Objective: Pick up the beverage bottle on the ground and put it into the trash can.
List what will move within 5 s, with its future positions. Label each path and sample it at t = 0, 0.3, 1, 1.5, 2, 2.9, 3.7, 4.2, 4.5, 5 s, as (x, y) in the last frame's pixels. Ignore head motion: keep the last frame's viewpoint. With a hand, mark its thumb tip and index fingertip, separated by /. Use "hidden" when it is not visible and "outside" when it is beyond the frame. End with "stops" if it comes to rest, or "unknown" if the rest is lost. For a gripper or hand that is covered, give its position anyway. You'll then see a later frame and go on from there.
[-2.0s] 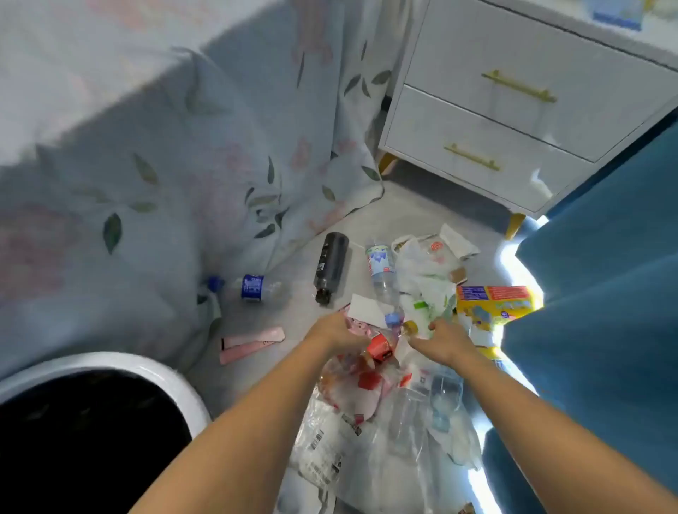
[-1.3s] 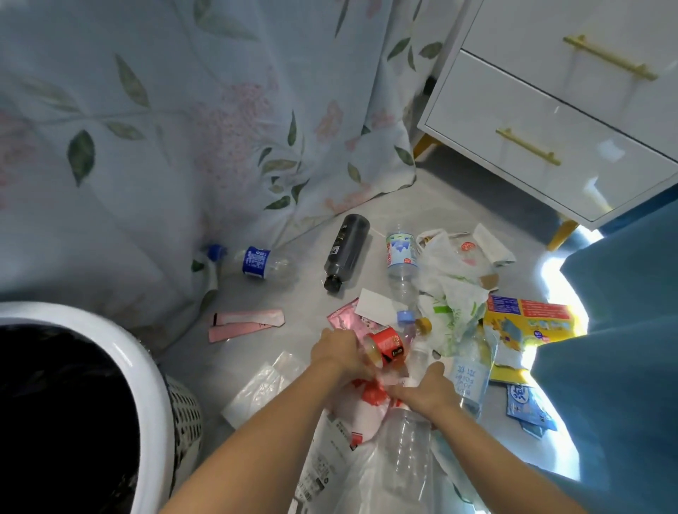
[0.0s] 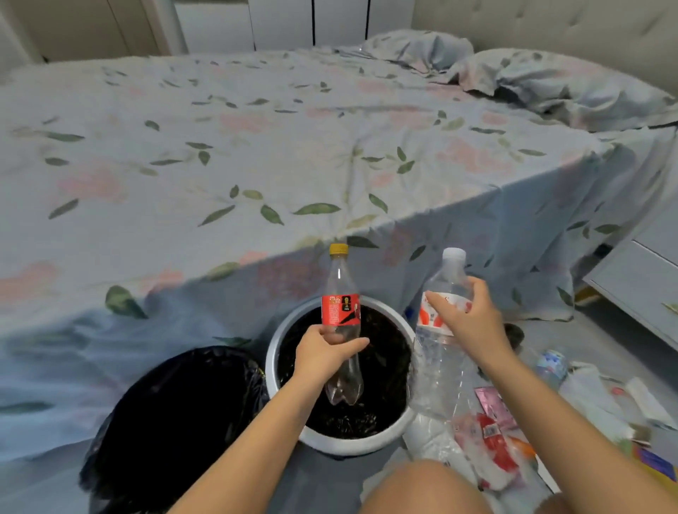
yellow-capped bottle with red label: (341, 323) (329, 339) (335, 360) (333, 365) stops
white-capped bottle with red and white label: (441, 337) (419, 334) (429, 341) (403, 325) (356, 361) (360, 379) stops
small bottle with dark blue label: (435, 329) (435, 329) (435, 329) (435, 329) (435, 329) hidden (435, 324) (435, 327) (431, 309) (433, 285)
left hand: (367, 341)/(341, 332) (357, 359)/(332, 353) (351, 389)/(324, 375) (346, 358)/(338, 362) (324, 399)/(323, 385) (362, 459)/(339, 443) (365, 449)/(345, 434) stops
right hand: (429, 294)/(455, 279) (406, 297)/(429, 276) (409, 305)/(429, 281) (391, 292)/(418, 272) (341, 358)/(360, 336) (366, 309)/(373, 323) (423, 333)/(439, 308) (423, 347)/(436, 347) (416, 323)/(438, 324) (418, 288)/(433, 289)

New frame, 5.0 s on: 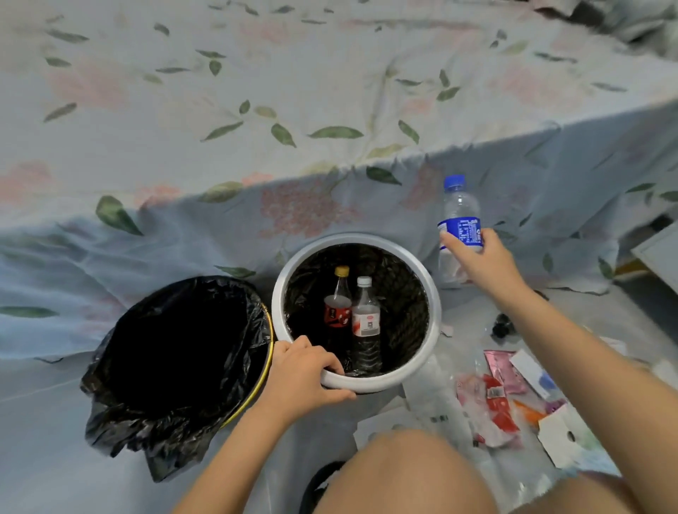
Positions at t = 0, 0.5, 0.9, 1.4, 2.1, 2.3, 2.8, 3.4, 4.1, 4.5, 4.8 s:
small bottle with dark blue label: (460, 231) (346, 254) (346, 306) (340, 337) (330, 343) stops
blue-capped bottle with mountain label: (548, 383) (548, 383) (548, 383) (548, 383) (548, 383) (602, 335) (576, 319) (553, 264) (548, 264) (607, 232) (435, 260)
black bottle: (506, 323) (506, 323) (506, 323) (506, 323) (506, 323) (506, 323) (506, 323) (506, 323) (525, 310) (548, 317) (488, 279)
left hand: (363, 396)/(343, 375) (354, 247)/(340, 245) (361, 293)/(336, 288) (360, 337)/(336, 322) (528, 306)/(513, 302) (511, 324)/(494, 319) (523, 330)/(512, 334) (527, 290)/(510, 286) (526, 294)/(507, 288) (515, 262)/(492, 254) (408, 287)/(380, 271)
right hand: (442, 232)/(458, 237) (340, 258)/(345, 264) (403, 296)/(403, 293) (469, 301)/(463, 298) (570, 338)/(581, 341) (556, 347)/(582, 347) (545, 335)/(546, 347) (538, 288)/(511, 284) (515, 297)/(521, 307) (538, 314)/(533, 312) (473, 283)/(474, 265)

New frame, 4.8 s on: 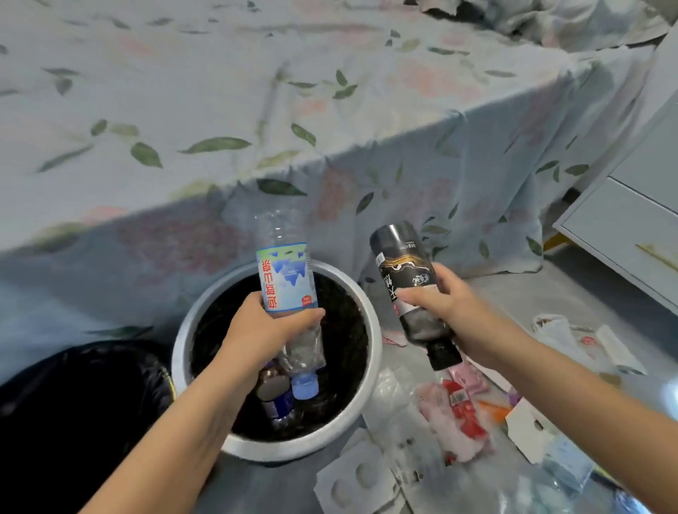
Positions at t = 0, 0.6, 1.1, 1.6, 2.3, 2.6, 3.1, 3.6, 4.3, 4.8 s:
blue-capped bottle with mountain label: (290, 302) (254, 349) (292, 355) (268, 364) stops
black bottle: (412, 289) (318, 303) (339, 301) (329, 323) (266, 348) (304, 344) (315, 348) (319, 337) stops
pale blue bottle with white label: (565, 468) (565, 468) (565, 468) (565, 468) (565, 468) (565, 468) (565, 468) (565, 468) (564, 468) (600, 428)
left hand: (328, 314)/(297, 299) (283, 359)/(271, 347) (320, 383)/(295, 371) (261, 332)/(238, 307) (295, 343)/(270, 317) (326, 332)/(294, 326) (338, 341)/(313, 345) (394, 273)/(360, 246) (465, 351)/(452, 346) (498, 349)/(486, 326)
right hand: (396, 297)/(399, 273) (292, 313)/(322, 275) (316, 310)/(342, 274) (315, 344)/(336, 295) (261, 287)/(280, 293) (319, 311)/(339, 297) (370, 311)/(387, 310) (543, 405)/(553, 404) (537, 454)/(568, 483) (579, 422)/(585, 427)

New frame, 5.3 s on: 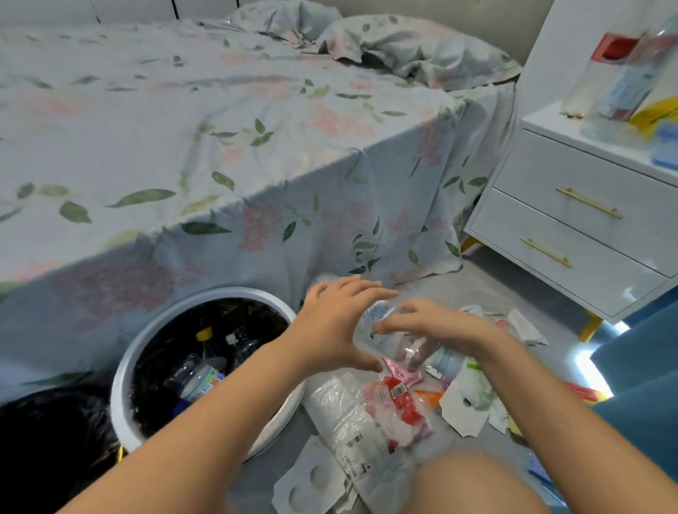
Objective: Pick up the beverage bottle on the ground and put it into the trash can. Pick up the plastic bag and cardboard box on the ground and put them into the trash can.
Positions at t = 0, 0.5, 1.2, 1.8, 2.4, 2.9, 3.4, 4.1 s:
pale blue bottle with white label: (390, 337) (260, 313) (242, 363) (232, 371) stops
white plastic bag with green print: (479, 382) (479, 382) (479, 382) (479, 382) (487, 341) (460, 339) (406, 277) (62, 305)
left hand: (387, 365)/(398, 289) (287, 308)/(262, 282) (263, 356)/(236, 361) (308, 281)/(278, 282) (408, 340)/(403, 340) (400, 340)/(393, 339) (426, 262)/(408, 287) (173, 287)/(177, 279)
right hand: (373, 333)/(376, 327) (319, 252)/(324, 284) (370, 339)/(380, 337) (455, 386)/(459, 380) (475, 360)/(511, 351) (476, 362)/(476, 367) (410, 302)/(408, 303) (175, 317)/(180, 293)

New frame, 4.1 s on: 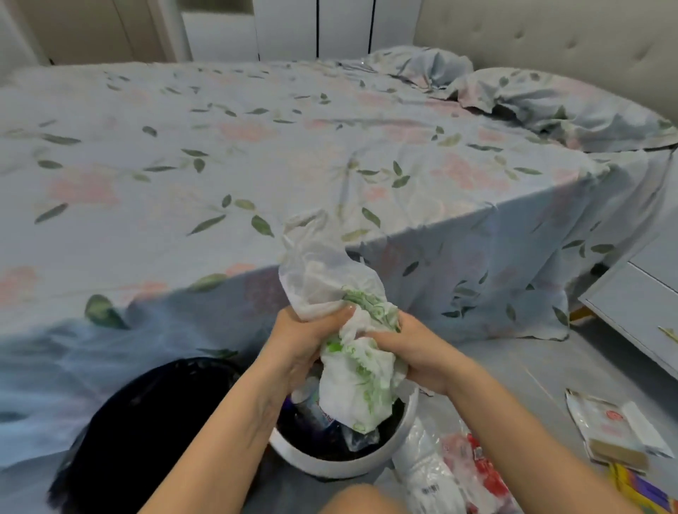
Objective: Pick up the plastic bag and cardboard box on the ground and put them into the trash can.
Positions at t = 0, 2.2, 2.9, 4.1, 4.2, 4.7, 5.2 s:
white plastic bag with green print: (344, 329) (201, 474) (218, 420) stops
left hand: (356, 313)/(349, 303) (196, 483)/(191, 475) (247, 441)/(241, 450) (414, 336)/(407, 333) (445, 342)/(437, 339) (464, 417)/(456, 405) (475, 414)/(463, 403)
right hand: (352, 338)/(346, 314) (256, 403)/(248, 397) (257, 398)/(247, 394) (449, 355)/(448, 358) (477, 373)/(476, 375) (503, 433)/(513, 413) (500, 431)/(515, 421)

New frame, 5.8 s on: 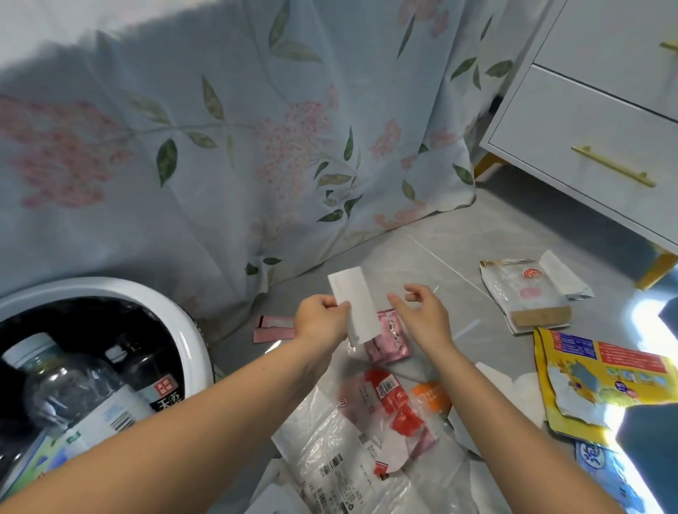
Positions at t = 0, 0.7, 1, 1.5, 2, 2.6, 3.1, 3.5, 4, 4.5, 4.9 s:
white rectangular cardboard piece: (355, 305) (378, 314) (363, 288) outside outside outside outside hidden hidden hidden hidden
pink wrapper with clear plastic: (388, 338) (400, 283) (389, 266) outside outside outside outside hidden hidden hidden hidden
narrow pink wrapper strip: (273, 329) (273, 329) (273, 329) (273, 329) (273, 329) (273, 329) (273, 329) (273, 329) (280, 328) (298, 315) (266, 246)
left hand: (344, 304)/(347, 313) (361, 303)/(367, 315) (355, 270)/(336, 263) outside outside outside outside (209, 274)/(207, 271) (217, 279)/(225, 270) (225, 269)/(229, 267) (220, 224)/(190, 263)
right hand: (389, 292)/(401, 289) (380, 301)/(377, 301) (390, 249)/(358, 259) outside outside outside (224, 270)/(205, 272) (296, 297)/(292, 289) (302, 339)/(303, 311) (311, 322)/(315, 327) (274, 233)/(270, 246)

